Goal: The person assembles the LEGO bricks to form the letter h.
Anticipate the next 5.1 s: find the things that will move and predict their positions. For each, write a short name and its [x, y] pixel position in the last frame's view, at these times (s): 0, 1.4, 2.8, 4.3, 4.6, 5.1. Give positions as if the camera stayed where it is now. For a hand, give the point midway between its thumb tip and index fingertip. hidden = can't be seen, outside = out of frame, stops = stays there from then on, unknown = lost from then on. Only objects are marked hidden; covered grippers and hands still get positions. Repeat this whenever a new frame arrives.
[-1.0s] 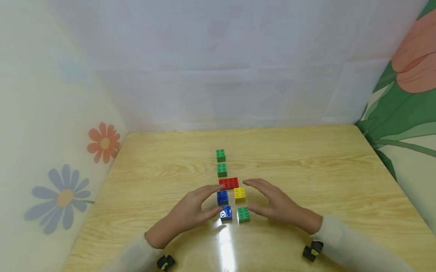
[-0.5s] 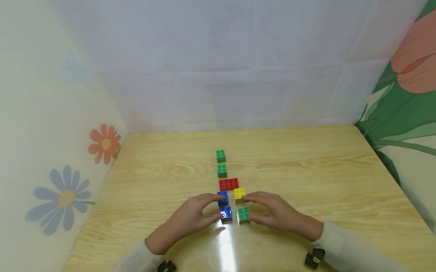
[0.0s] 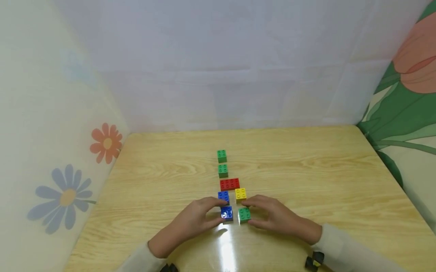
green square LEGO brick: [245, 215] [243, 213] [233, 209] stops
right hand: [230, 211] [229, 209] [221, 208] [217, 209] stops

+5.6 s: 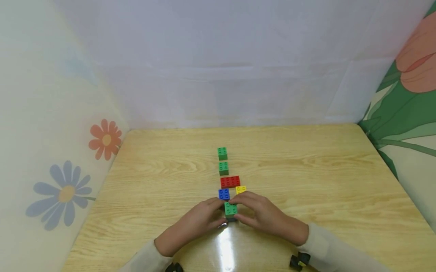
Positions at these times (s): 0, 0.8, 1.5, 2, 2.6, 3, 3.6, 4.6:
right hand: [218, 208] [217, 208] [217, 209] [217, 209] [217, 209] [216, 209] [217, 207] [222, 196]

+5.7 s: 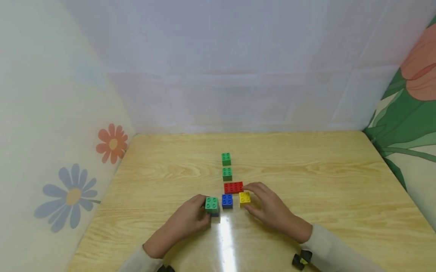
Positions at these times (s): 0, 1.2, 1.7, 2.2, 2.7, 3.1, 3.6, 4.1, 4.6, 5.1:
blue square LEGO brick: [213, 215] [203, 205] stops
green square LEGO brick: [212, 206] [202, 195] stops
blue square LEGO brick: [227, 201] [227, 201] [227, 201] [227, 201] [227, 201] [227, 201] [227, 201] [230, 205] [234, 206] [239, 207]
left hand: [196, 207] [186, 195] [179, 183] [200, 187] [215, 199] [214, 200] [210, 199] [213, 201] [217, 201] [222, 200]

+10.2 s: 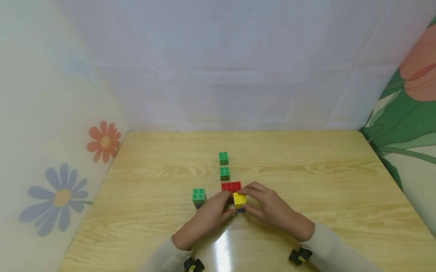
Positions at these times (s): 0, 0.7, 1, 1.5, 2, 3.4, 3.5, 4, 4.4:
left hand: [222, 203] [222, 203] [222, 203] [222, 202] [222, 202] [225, 202] [225, 202] [222, 196] [216, 190]
right hand: [226, 199] [225, 199] [225, 199] [225, 199] [226, 199] [224, 200] [224, 200] [229, 192] [232, 187]

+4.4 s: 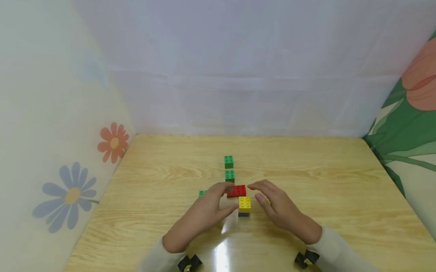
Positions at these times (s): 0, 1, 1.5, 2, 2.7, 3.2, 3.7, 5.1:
blue square LEGO brick: [205, 207] [205, 207] [207, 208] [210, 210] [215, 212] [220, 212] [225, 211] [229, 213]
green square LEGO brick: [202, 194] [202, 194] [205, 198] [209, 201] [215, 202] [220, 202] [225, 201] [229, 207]
left hand: [222, 192] [196, 191] [193, 195] [195, 199] [200, 200] [205, 200] [210, 199] [214, 201]
right hand: [238, 189] [234, 185] [228, 187] [228, 188] [234, 188] [236, 185] [235, 186] [229, 196]

